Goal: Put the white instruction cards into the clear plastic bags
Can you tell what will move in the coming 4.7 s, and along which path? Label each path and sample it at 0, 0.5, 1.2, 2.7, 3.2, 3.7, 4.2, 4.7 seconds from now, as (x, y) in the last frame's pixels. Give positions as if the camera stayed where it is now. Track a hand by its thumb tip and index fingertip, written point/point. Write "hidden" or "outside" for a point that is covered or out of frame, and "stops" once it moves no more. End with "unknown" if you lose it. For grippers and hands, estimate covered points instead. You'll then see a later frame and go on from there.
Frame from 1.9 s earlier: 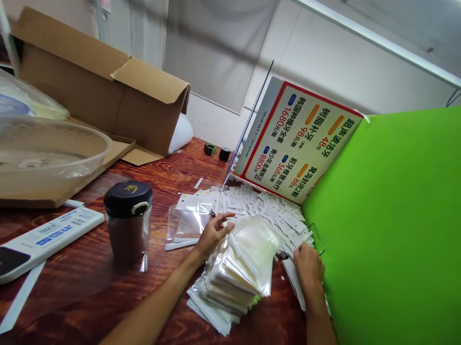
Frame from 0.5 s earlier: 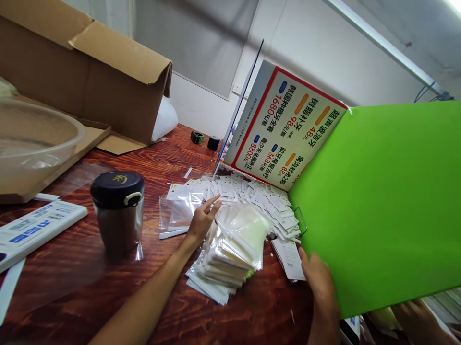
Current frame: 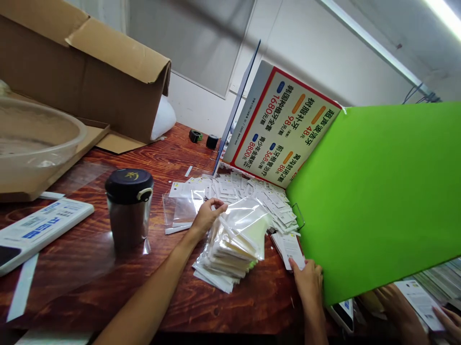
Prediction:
white instruction card: (290, 250) (289, 252) (294, 249) (301, 247) (297, 245) (300, 257) (287, 256) (294, 254)
left hand: (232, 206)/(229, 203) (229, 202)/(230, 204) (226, 200)/(222, 202) (230, 204)/(222, 203) (227, 205)/(218, 203) (225, 201)/(223, 202) (228, 204)/(227, 205) (227, 203)/(224, 208)
right hand: (293, 258)/(304, 252) (294, 258)/(304, 259) (300, 261)/(306, 264) (304, 262)/(305, 254) (307, 264)/(307, 254) (314, 262)/(315, 262) (301, 267)/(304, 271) (320, 265)/(325, 263)

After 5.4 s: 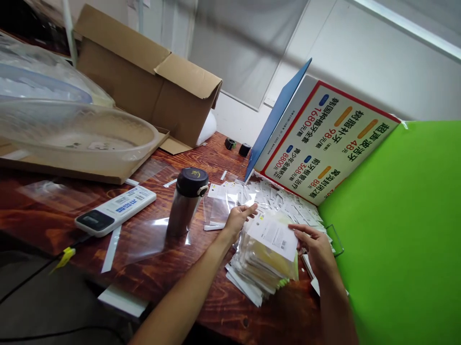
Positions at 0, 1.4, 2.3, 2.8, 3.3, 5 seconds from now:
white instruction card: (274, 235) (282, 228) (268, 215) (395, 213) hidden hidden
white instruction card: hidden (328, 289) (328, 289) (328, 289) (328, 289) (272, 236)
clear plastic bag: (268, 241) (276, 234) (269, 215) (393, 213) hidden hidden
left hand: (258, 204)/(255, 213) (261, 207)/(258, 215) (273, 220)/(269, 216) (274, 223)/(271, 222) (264, 215)/(260, 203) (261, 210)/(259, 211)
right hand: (293, 229)/(289, 226) (303, 225)/(298, 221) (276, 235)/(283, 219) (397, 244)/(407, 237) (340, 239)/(335, 245) (294, 246)/(289, 240)

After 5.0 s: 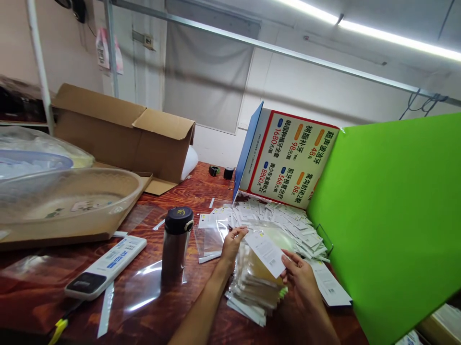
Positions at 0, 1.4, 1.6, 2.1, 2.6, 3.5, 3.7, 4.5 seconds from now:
white instruction card: (265, 252) (278, 265) (278, 261) (278, 265) (277, 258) (268, 241) (267, 240) (270, 237)
clear plastic bag: hidden hidden hidden (266, 248) (267, 249) (268, 241) (267, 240) (270, 237)
left hand: (248, 230)/(249, 232) (251, 233)/(252, 242) (253, 236)/(253, 239) (252, 234)/(254, 243) (255, 236)/(256, 245) (257, 237)/(259, 245) (258, 239)/(259, 247) (266, 251)/(263, 260)
right hand: (281, 256)/(279, 252) (289, 256)/(286, 254) (289, 256)/(287, 255) (289, 259)/(286, 257) (289, 255)/(288, 254) (269, 254)/(282, 232) (272, 252)/(286, 230) (277, 254)/(281, 251)

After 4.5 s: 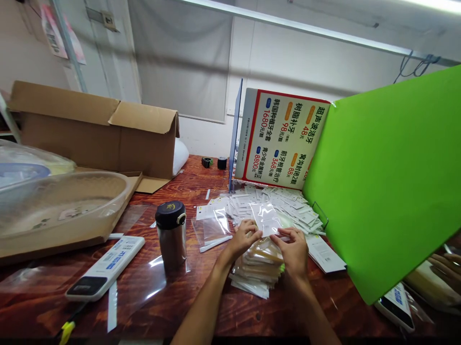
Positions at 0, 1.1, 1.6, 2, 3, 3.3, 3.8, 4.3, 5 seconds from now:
white instruction card: (326, 255) (326, 255) (323, 252) (324, 251) (321, 252) (325, 255) (297, 269) (258, 265) (256, 235)
left hand: (263, 233)/(261, 241) (261, 228)/(261, 231) (251, 220)/(250, 218) (236, 212)/(235, 213) (244, 214)/(240, 213) (254, 220)/(251, 217) (252, 223)/(246, 216) (245, 216)/(239, 211) (256, 222)/(255, 217)
right hand: (274, 234)/(278, 230) (307, 222)/(308, 216) (333, 262)/(336, 260) (334, 264)/(334, 266) (335, 268)/(339, 263) (339, 268)/(343, 267) (322, 278)/(323, 269) (281, 259)/(278, 258) (281, 242)/(284, 240)

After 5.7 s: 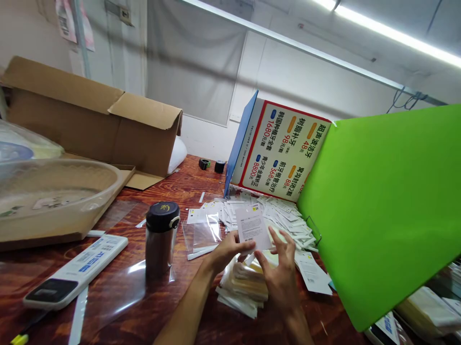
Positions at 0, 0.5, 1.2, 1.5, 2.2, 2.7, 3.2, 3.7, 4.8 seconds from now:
white instruction card: (313, 273) (313, 273) (313, 261) (274, 279) (273, 269) (274, 289) (272, 263) (268, 250) (251, 226)
clear plastic bag: hidden hidden hidden hidden hidden (259, 245) (261, 242) (266, 244) (251, 225)
left hand: (257, 243)/(258, 245) (252, 231)/(247, 230) (245, 231)/(242, 222) (248, 231)/(247, 226) (250, 235)/(248, 239) (250, 232)/(243, 226) (252, 231)/(246, 226) (253, 231)/(251, 232) (233, 219)/(231, 222)
right hand: (260, 249)/(268, 231) (317, 256)/(317, 255) (325, 275)/(327, 271) (290, 276)/(285, 270) (290, 265)/(290, 266) (290, 275)/(288, 272) (293, 261)/(293, 261) (284, 250)/(287, 251) (280, 254)/(286, 253)

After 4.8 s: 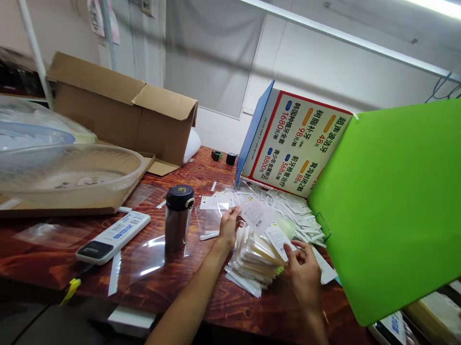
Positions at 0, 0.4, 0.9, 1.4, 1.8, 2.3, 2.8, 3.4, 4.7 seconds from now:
white instruction card: (280, 241) (279, 240) (277, 240) (276, 239) (283, 232) (288, 211) (273, 227) (273, 224) (270, 213)
clear plastic bag: hidden hidden hidden hidden hidden hidden (267, 235) (267, 235) (268, 214)

